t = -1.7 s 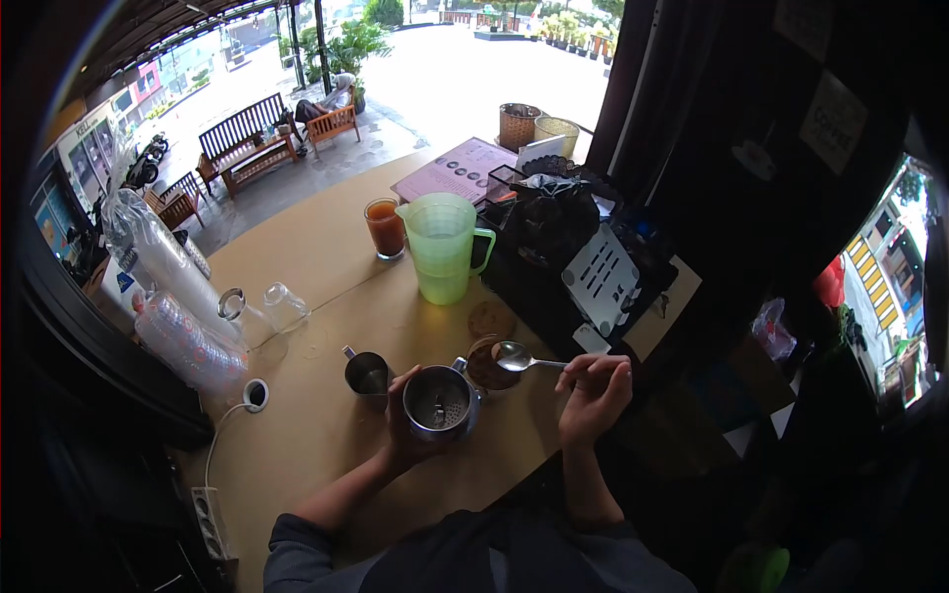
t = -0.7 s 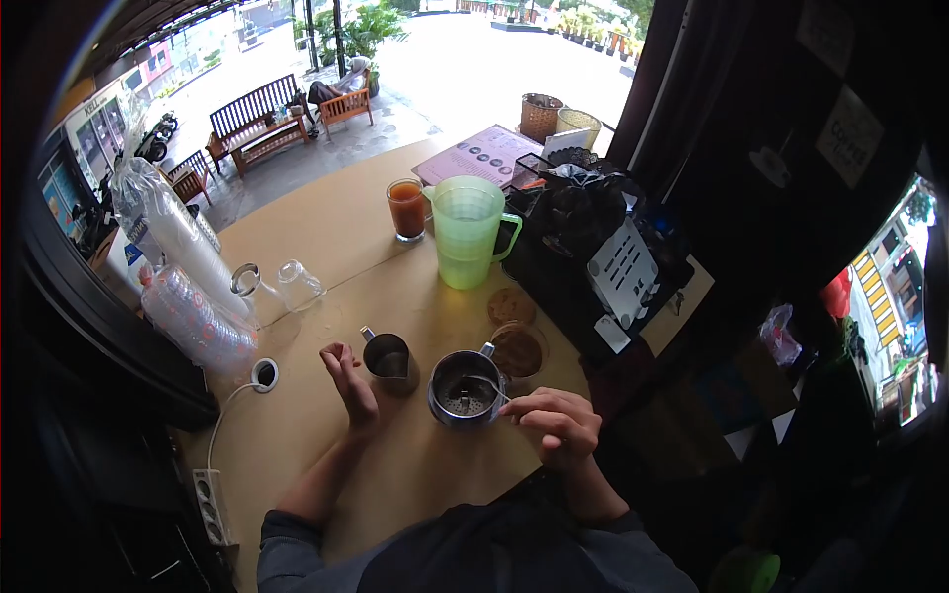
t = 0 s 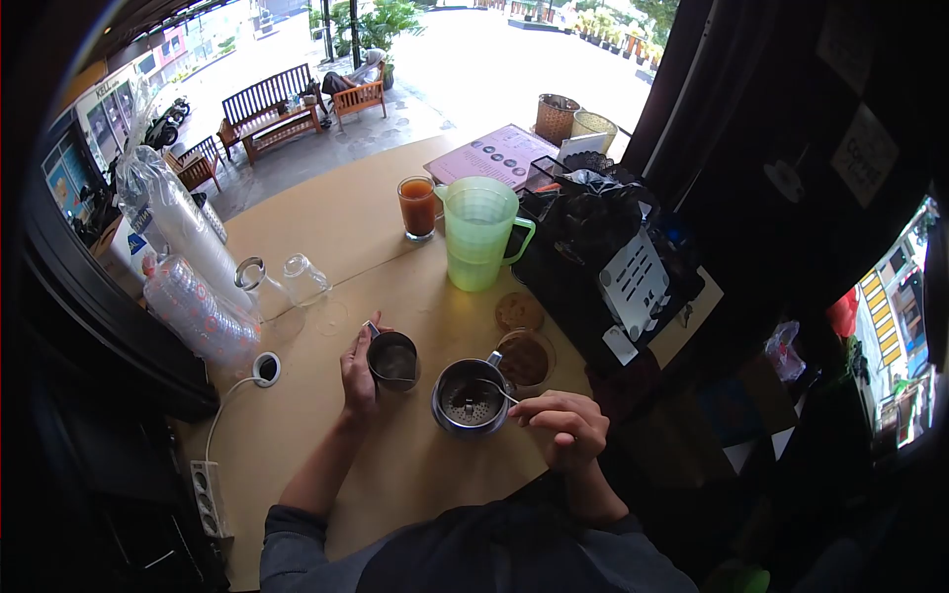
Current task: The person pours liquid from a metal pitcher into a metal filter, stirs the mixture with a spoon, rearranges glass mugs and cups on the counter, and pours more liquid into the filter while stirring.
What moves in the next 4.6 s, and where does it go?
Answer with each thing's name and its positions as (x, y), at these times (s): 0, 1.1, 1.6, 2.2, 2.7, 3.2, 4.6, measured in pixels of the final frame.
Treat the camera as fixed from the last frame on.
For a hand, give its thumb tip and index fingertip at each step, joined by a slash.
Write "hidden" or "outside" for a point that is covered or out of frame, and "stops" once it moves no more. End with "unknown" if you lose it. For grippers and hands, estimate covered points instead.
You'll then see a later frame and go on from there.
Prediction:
small steel pitcher: (393, 360) (450, 353) (453, 353) (453, 352) (438, 337) (431, 335) (445, 349)
metal spoon: (503, 393) (523, 393) (519, 396) (498, 393) (485, 389) (473, 386) (489, 383)
left hand: (362, 327)/(379, 316) (412, 313)/(423, 293) (419, 314)/(433, 300) (423, 317)/(438, 305) (405, 290)/(420, 271) (404, 286)/(418, 266) (432, 298)/(446, 280)
right hand: (557, 442)/(533, 415) (611, 416)/(577, 402) (608, 418)/(572, 402) (543, 431)/(530, 412) (551, 413)/(516, 404) (551, 386)/(513, 393) (573, 396)/(529, 396)

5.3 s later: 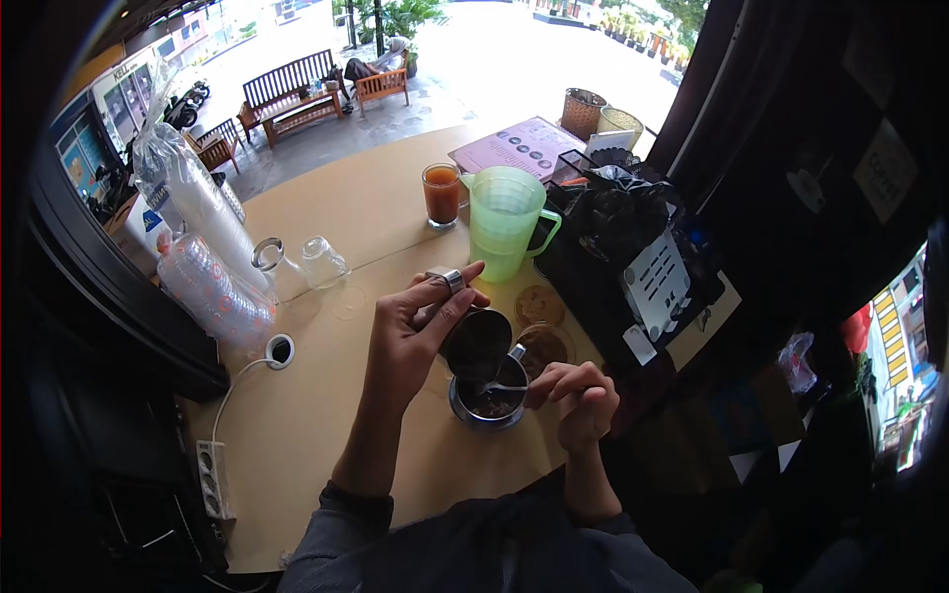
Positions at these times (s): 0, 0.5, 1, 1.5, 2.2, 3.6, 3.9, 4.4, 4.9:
right hand: (604, 394)/(549, 392) (604, 402)/(548, 394) (599, 399)/(545, 391) (596, 396)/(545, 389) (589, 416)/(538, 406) (591, 435)/(546, 418) (601, 432)/(553, 414) (553, 465)/(531, 422) (581, 435)/(532, 416)

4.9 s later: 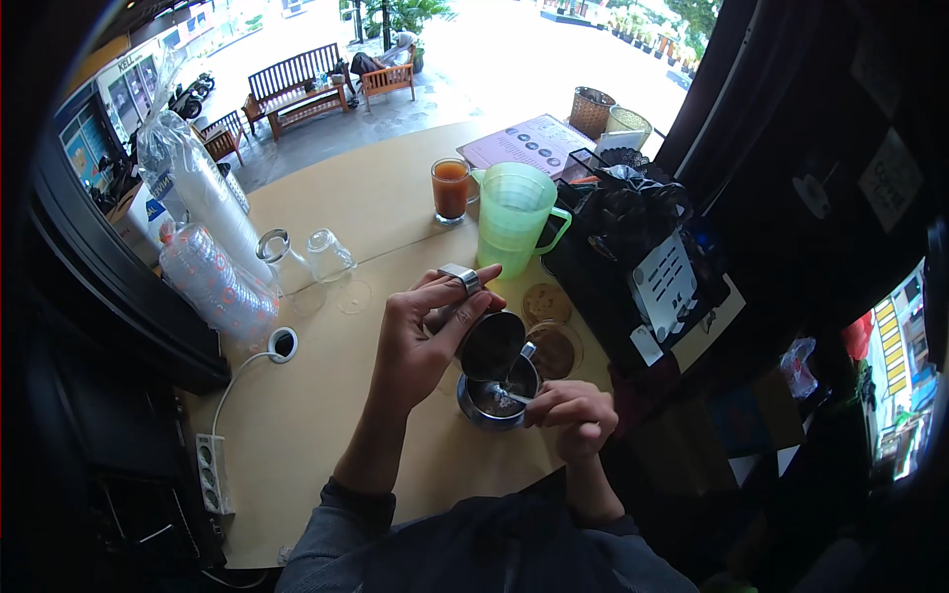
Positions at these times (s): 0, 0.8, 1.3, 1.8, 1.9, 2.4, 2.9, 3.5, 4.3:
metal spoon: (516, 397) (523, 383) (522, 388) (530, 388) (529, 391) (519, 393) (516, 390) (522, 392) (529, 380)
right hand: (594, 435)/(543, 415) (561, 455)/(540, 414) (613, 422)/(553, 411) (595, 448)/(552, 415) (600, 446)/(555, 414) (594, 442)/(548, 413) (582, 445)/(539, 412) (564, 456)/(541, 418) (590, 450)/(554, 416)

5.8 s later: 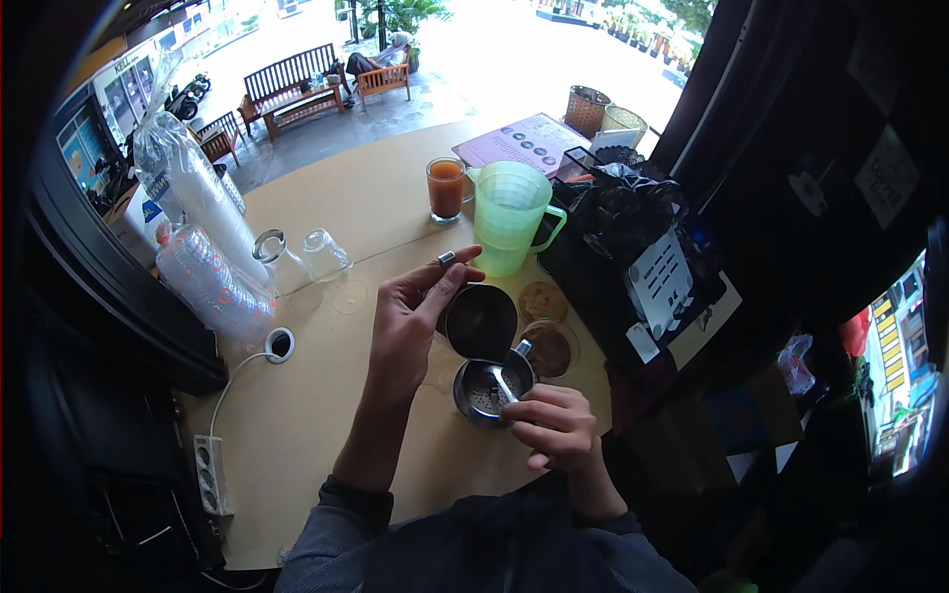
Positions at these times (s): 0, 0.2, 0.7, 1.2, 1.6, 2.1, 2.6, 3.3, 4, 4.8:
metal spoon: (506, 390) (521, 397) (520, 388) (525, 388) (523, 395) (527, 391) (571, 365) (564, 354) (547, 348) (558, 347)
left hand: (459, 267)/(475, 253) (464, 271)/(480, 255) (470, 278)/(486, 271) (463, 270)/(478, 256) (461, 271)/(477, 255) unknown
right hand: (540, 481)/(529, 428) (586, 461)/(546, 424) (592, 440)/(548, 411) (603, 441)/(557, 408) (589, 457)/(550, 418) (590, 459)/(549, 422) (677, 424)/(626, 398) (585, 345)/(575, 354) (560, 342)/(559, 351) (603, 340)/(581, 348)

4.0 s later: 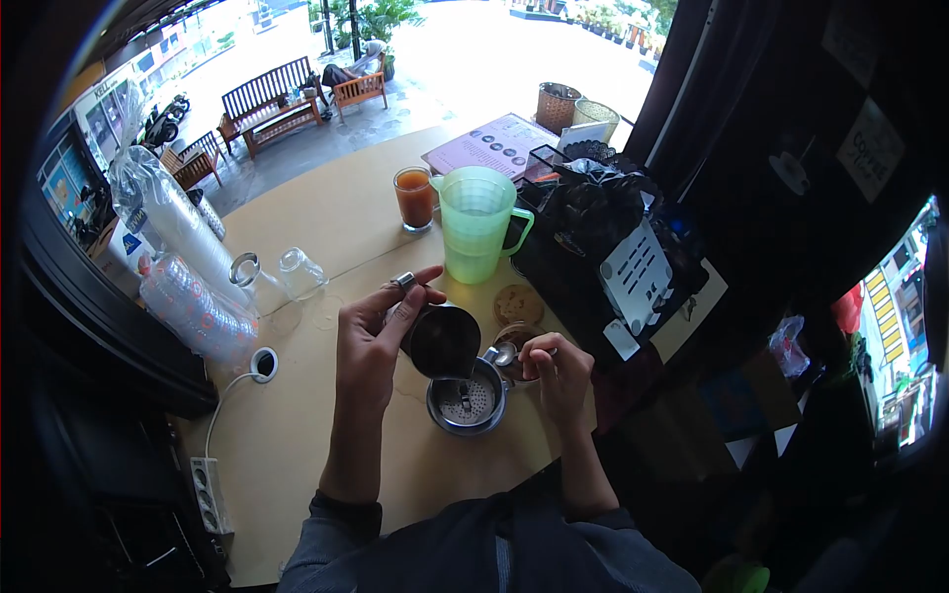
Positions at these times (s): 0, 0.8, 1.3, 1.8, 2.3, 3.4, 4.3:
metal spoon: (516, 354) (527, 352) (544, 348) (498, 392) (491, 387) (490, 399) (476, 390)
right hand: (528, 348)/(529, 356) (571, 343)/(552, 352) (630, 331)/(594, 341) (595, 427)/(550, 410) (572, 427)/(526, 407) (580, 414)/(524, 411) (559, 418)/(511, 409)

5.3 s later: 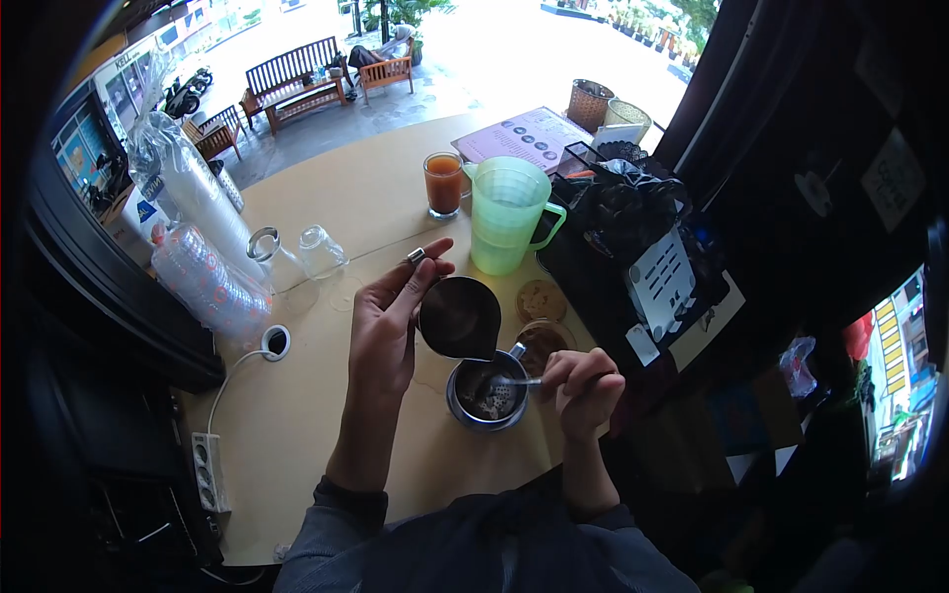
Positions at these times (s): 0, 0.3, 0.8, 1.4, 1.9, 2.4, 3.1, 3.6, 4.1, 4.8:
small steel pitcher: (458, 317) (457, 317) (471, 323) (469, 322) (472, 326) (470, 325) (478, 338) (480, 342) (478, 339) (474, 352)
metal spoon: (522, 381) (512, 374) (519, 382) (507, 377) (510, 381) (492, 377) (518, 385) (512, 390) (504, 400) (512, 370)
left hand: (425, 263)/(442, 247) (425, 261)/(442, 245) (439, 265)/(457, 250) (440, 267)/(456, 248) (444, 270)/(460, 251) (442, 269)/(458, 251) (464, 292)/(479, 266) (471, 302)/(487, 273) (465, 294)/(480, 268) (469, 311)/(485, 283)
right hand: (620, 386)/(554, 391) (613, 385)/(555, 383) (604, 383)/(550, 390) (531, 453)/(530, 413) (602, 409)/(544, 401) (576, 397)/(532, 393) (579, 457)/(546, 414) (556, 455)/(534, 417) (592, 425)/(536, 406) (622, 365)/(556, 378)

